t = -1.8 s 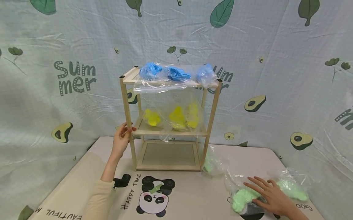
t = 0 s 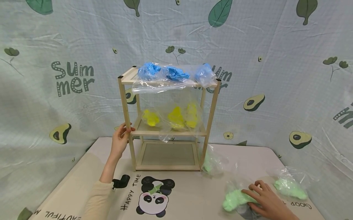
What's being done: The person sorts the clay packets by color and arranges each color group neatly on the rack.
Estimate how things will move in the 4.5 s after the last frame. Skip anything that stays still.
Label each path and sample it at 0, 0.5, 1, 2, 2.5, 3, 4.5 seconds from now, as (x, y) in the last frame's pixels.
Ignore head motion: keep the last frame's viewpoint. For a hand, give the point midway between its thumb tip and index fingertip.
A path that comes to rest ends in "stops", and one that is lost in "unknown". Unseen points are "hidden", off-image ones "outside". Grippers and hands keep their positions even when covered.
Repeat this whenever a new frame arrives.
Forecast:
green clay in clear bag: (237, 198) (219, 196) (196, 191) (169, 164) stops
right hand: (240, 198) (225, 196) (202, 189) (172, 165) (172, 160) (170, 165) (176, 170)

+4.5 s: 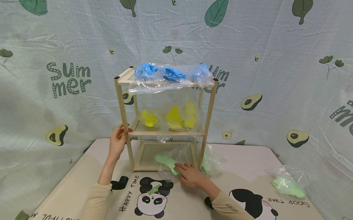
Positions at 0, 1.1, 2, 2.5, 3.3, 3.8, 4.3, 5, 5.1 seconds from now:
green clay in clear bag: (168, 163) (157, 158) (150, 153) stops
right hand: (175, 171) (158, 170) (150, 166) (152, 166) (176, 166) (202, 153) (212, 150) (206, 159) (206, 160)

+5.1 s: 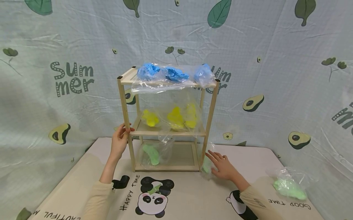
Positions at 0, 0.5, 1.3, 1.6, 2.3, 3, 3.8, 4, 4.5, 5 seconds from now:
green clay in clear bag: (207, 164) (208, 165) (209, 165) (209, 166) (211, 168) (212, 172) (201, 177) (194, 176) (180, 167) (175, 157)
right hand: (206, 160) (202, 164) (204, 167) (204, 168) (209, 173) (208, 179) (197, 186) (190, 185) (176, 175) (172, 163)

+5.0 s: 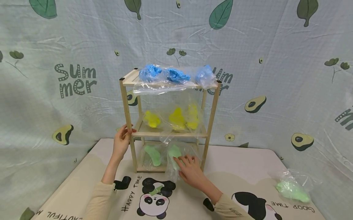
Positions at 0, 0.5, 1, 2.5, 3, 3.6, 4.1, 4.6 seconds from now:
green clay in clear bag: (176, 158) (174, 151) (172, 150) (172, 151) stops
right hand: (173, 164) (172, 157) (169, 155) (168, 159) (168, 164) (167, 165) (171, 164) (187, 168)

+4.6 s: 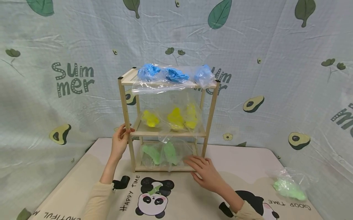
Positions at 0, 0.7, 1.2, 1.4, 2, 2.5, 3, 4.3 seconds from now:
green clay in clear bag: (290, 189) (290, 189) (290, 189) (290, 189) (290, 189) (287, 187) (283, 189) (257, 188)
right hand: (186, 167) (243, 173) (271, 173) (273, 176) (277, 172) (276, 178) (273, 186) (246, 186)

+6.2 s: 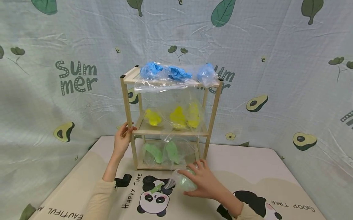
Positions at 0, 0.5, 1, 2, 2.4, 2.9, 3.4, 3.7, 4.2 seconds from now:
green clay in clear bag: (188, 180) (183, 171) (187, 158) (188, 153) (189, 151) stops
right hand: (178, 182) (175, 172) (180, 162) (182, 158) (184, 154) (186, 148) (186, 152) (186, 154) (178, 159)

